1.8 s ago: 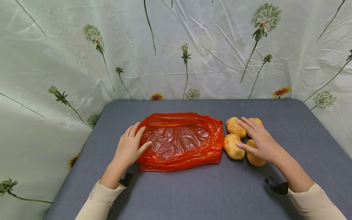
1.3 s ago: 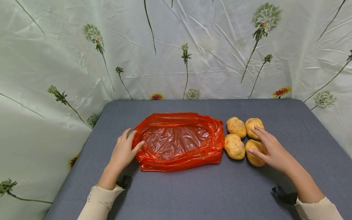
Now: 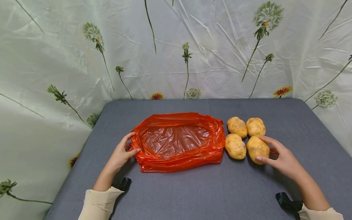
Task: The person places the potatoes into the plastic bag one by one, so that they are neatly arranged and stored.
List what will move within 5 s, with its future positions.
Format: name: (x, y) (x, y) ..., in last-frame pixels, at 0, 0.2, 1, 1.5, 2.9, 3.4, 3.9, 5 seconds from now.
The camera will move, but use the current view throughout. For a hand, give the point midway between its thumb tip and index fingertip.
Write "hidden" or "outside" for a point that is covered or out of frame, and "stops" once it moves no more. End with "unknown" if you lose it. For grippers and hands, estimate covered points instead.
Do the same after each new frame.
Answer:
yellow potato: (258, 150) (257, 147) (234, 133) (210, 130) (156, 137) (150, 141) stops
right hand: (258, 148) (258, 146) (235, 134) (210, 130) (152, 136) (144, 140) (145, 139) (160, 132)

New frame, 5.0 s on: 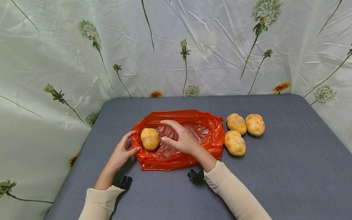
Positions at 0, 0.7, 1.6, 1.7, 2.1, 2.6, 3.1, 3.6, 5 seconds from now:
yellow potato: (235, 143) (235, 143) (235, 143) (235, 143) (235, 143) (235, 143) (234, 143) (235, 142) (210, 127)
right hand: (159, 131) (182, 129) (210, 131) (214, 132) (226, 134) (237, 138) (235, 141) (236, 141) (213, 128)

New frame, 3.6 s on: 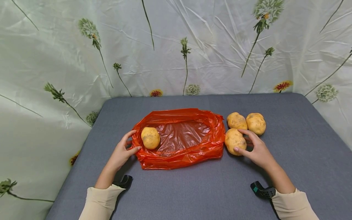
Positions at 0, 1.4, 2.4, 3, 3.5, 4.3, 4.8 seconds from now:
yellow potato: (235, 142) (211, 126) (173, 129) (168, 133) stops
right hand: (237, 141) (213, 127) (172, 128) (165, 130) (164, 132) (168, 126) (184, 121)

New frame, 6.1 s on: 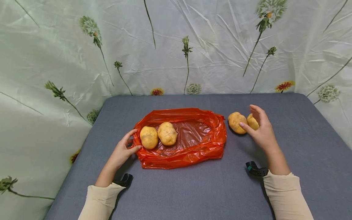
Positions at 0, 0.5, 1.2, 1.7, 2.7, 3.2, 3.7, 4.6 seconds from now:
yellow potato: (255, 123) (255, 123) (257, 124) (259, 123) (251, 115) (237, 116) (216, 117) (187, 128)
right hand: (246, 115) (263, 115) (261, 121) (261, 121) (255, 115) (239, 116) (218, 117) (186, 127)

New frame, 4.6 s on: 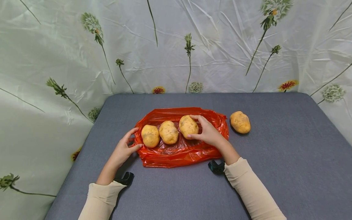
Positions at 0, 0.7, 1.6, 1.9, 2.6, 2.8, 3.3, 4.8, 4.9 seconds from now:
right hand: (187, 126) (185, 128) (187, 125) (191, 123) (208, 119) (214, 119) (232, 116) (242, 118) (242, 118)

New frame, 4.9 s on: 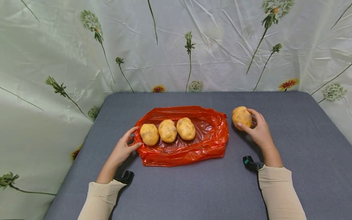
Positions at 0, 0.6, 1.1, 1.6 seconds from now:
yellow potato: (242, 119) (236, 114) (220, 117) (208, 124)
right hand: (243, 117) (238, 114) (221, 118) (208, 124)

